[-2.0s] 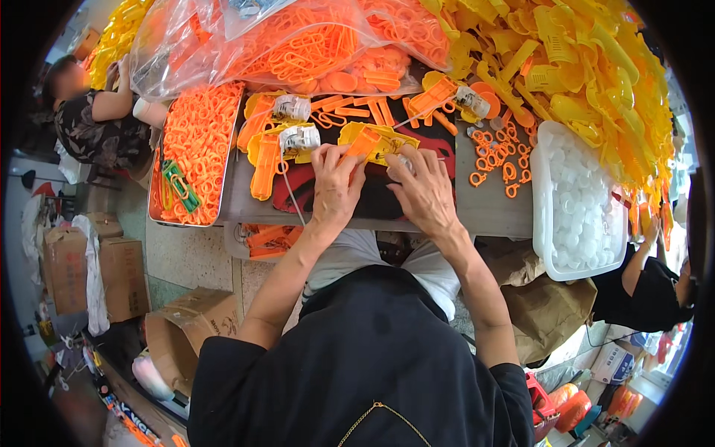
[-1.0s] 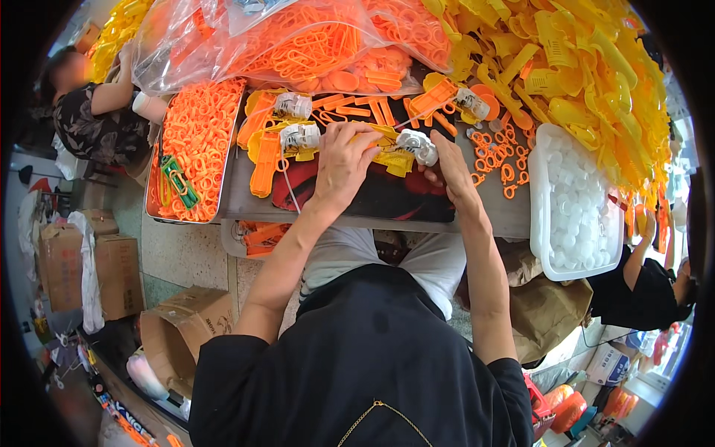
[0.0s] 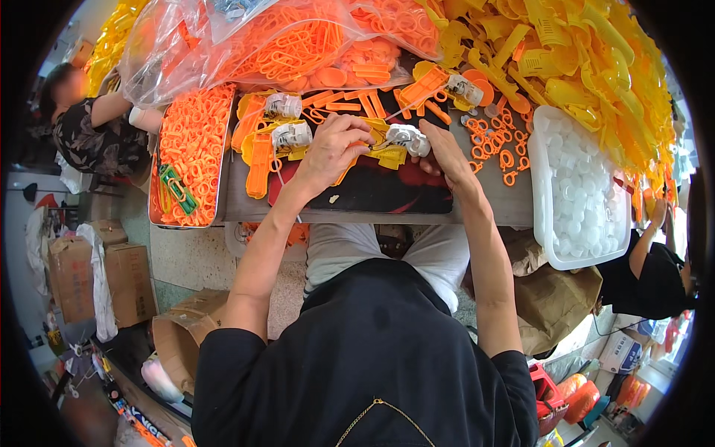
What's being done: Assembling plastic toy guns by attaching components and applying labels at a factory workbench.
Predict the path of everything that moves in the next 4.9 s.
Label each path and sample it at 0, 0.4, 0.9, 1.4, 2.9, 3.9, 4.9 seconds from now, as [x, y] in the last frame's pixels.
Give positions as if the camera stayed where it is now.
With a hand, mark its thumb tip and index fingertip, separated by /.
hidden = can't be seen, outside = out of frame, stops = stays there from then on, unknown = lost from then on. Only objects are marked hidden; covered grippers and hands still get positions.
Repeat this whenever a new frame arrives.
white motor mechanism with tube: [408, 140] [406, 140] [406, 141] [405, 142] [406, 134] [391, 126] [375, 125]
left hand: [364, 149]/[366, 139] [364, 150]/[366, 140] [362, 153]/[366, 143] [361, 152]/[365, 143] [379, 146]/[373, 140] [380, 140]/[387, 108] [376, 142]/[377, 115]
right hand: [422, 121]/[412, 142] [422, 121]/[411, 143] [421, 121]/[411, 143] [420, 121]/[410, 143] [420, 111]/[409, 142] [407, 113]/[409, 131] [372, 167]/[379, 148]

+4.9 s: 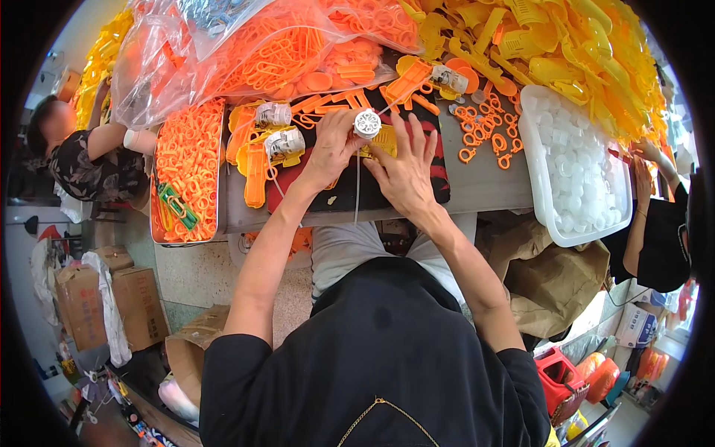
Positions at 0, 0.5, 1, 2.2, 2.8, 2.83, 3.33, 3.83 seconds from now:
yellow toy gun shell: [381, 143] [381, 144] [385, 129] [382, 133] [376, 130] [377, 130] [398, 155] [390, 151]
white motor mechanism with tube: [366, 124] [366, 122] [368, 114] [382, 120] [373, 118] [376, 117] [401, 139] [390, 140]
orange battery holder: hidden [335, 177] [338, 161] [334, 163] [330, 164] [332, 163] [350, 155] [367, 149]
left hand: [369, 140]/[367, 113] [365, 138]/[363, 111] [364, 132]/[371, 103] [361, 135]/[374, 108] [358, 134]/[369, 103] [358, 134]/[370, 103] [389, 147]/[398, 119] [379, 148]/[374, 137]
right hand: [368, 166]/[373, 146] [384, 166]/[383, 115] [380, 155]/[400, 93] [372, 153]/[394, 96] [365, 149]/[388, 92] [365, 149]/[388, 91] [399, 171]/[405, 122] [405, 166]/[397, 134]

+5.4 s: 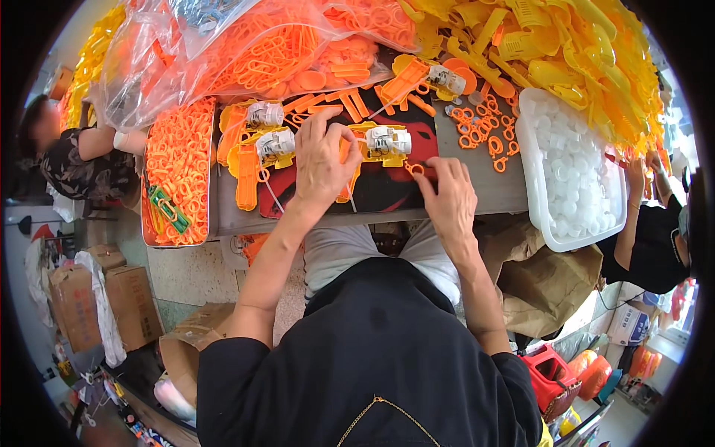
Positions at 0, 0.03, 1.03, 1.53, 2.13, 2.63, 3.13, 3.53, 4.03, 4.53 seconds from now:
yellow toy gun shell: [372, 146] [372, 146] [375, 144] [374, 150] [363, 138] [373, 142] [345, 143] [373, 69] stops
white motor mechanism with tube: [388, 141] [387, 140] [392, 141] [384, 140] [379, 138] [382, 140] [365, 137] [393, 69] [401, 65] [401, 65]
orange battery holder: [349, 173] [348, 173] [358, 181] [344, 175] [360, 152] [359, 147] [330, 160] [366, 88] [373, 89] [373, 89]
orange ring trigger: [416, 170] [414, 169] [374, 164] [360, 166] hidden hidden [348, 172] [359, 146] [372, 117] [383, 91]
partly assembled yellow and orange toy gun: [422, 78] [422, 78] [422, 78] [422, 78] [422, 78] [422, 78] [425, 81] [438, 81] [451, 78] [450, 80]
left hand: [355, 147]/[348, 139] [355, 146]/[347, 138] [371, 153]/[359, 141] [361, 152]/[361, 136] [373, 170]/[377, 156] [371, 161]/[379, 136] [358, 180]/[346, 140] [379, 100]/[376, 69] [390, 137]/[395, 106] [400, 166]/[407, 142]
right hand: [421, 179]/[427, 172] [421, 179]/[425, 169] [387, 184]/[378, 164] [394, 160]/[396, 132] [390, 149]/[388, 126] [393, 152]/[390, 128] [406, 114]/[402, 109] [430, 113]/[428, 108] [444, 102]/[440, 91] outside

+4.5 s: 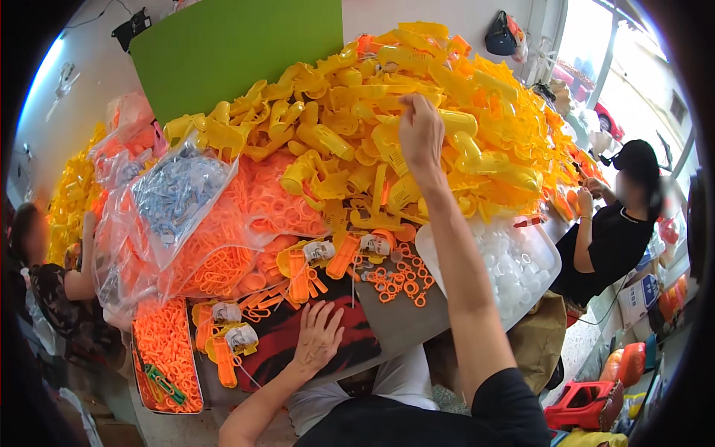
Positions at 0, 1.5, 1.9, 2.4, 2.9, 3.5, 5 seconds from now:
yellow toy gun shell: hidden [299, 351] [283, 319] [284, 319] [289, 318] [285, 330] [303, 322]
white motor mechanism with tube: hidden hidden hidden [235, 406] [214, 409] [280, 394] [331, 346]
orange battery holder: hidden hidden hidden hidden hidden [313, 394] [366, 324]
left hand: [342, 330]/[341, 310] [286, 335]/[286, 321] [302, 399]/[297, 396] [234, 404]/[233, 404] [226, 410]/[210, 404] [292, 393]/[268, 378] [302, 327]/[292, 311]
right hand: [407, 112]/[404, 98] [316, 351]/[308, 338] [306, 324]/[288, 308] [313, 315]/[305, 308] [316, 314]/[310, 309] [287, 394]/[283, 382] [324, 317]/[324, 316]

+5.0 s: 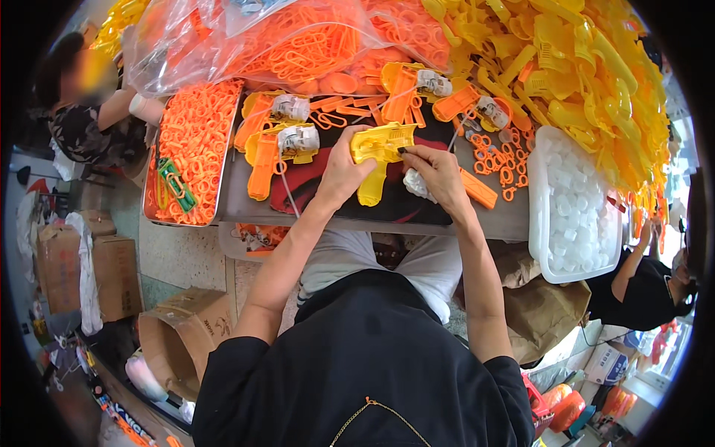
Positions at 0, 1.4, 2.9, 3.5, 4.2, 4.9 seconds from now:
white motor mechanism with tube: [419, 184] [419, 184] [419, 184] [406, 145] [405, 150] [404, 155]
orange battery holder: [476, 189] [476, 189] [358, 163] [362, 159] [360, 159] [356, 154]
left hand: [374, 156]/[370, 133] [368, 152]/[367, 129] [347, 143]/[336, 131] [367, 175]/[367, 161] [370, 174]/[369, 161] [365, 167]/[362, 155]
right hand: [404, 155]/[402, 155] [388, 166]/[404, 168] [369, 199]/[361, 170] [390, 142]/[384, 136] [384, 140]/[376, 135] [397, 145]/[393, 136]

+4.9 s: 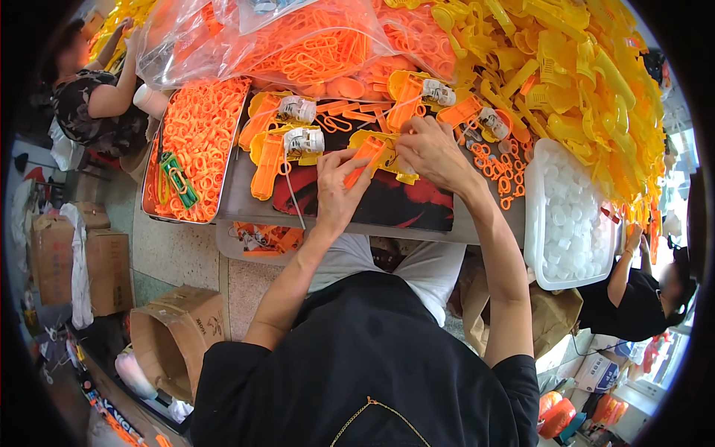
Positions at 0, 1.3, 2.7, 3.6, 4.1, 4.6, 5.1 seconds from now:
yellow toy gun shell: [382, 151] [390, 155] [402, 160] [407, 150] [403, 149] [409, 146] [409, 148]
white motor mechanism with tube: [407, 162] [410, 164] [396, 143] [399, 139] [383, 128] [403, 132] [405, 133]
orange battery holder: [364, 159] [370, 155] [354, 184] [357, 187] [350, 173] [355, 170] [355, 169]
left hand: [368, 172]/[366, 160] [380, 161]/[380, 149] [387, 153]/[399, 128] [392, 151]/[399, 126] [383, 146]/[387, 118] [390, 147]/[405, 123] [391, 146]/[410, 125]
right hand: [400, 151]/[396, 143] [427, 180]/[412, 146] [428, 173]/[436, 167] [393, 164]/[397, 155] [397, 175]/[418, 122] [401, 168]/[427, 112] [399, 166]/[427, 112]

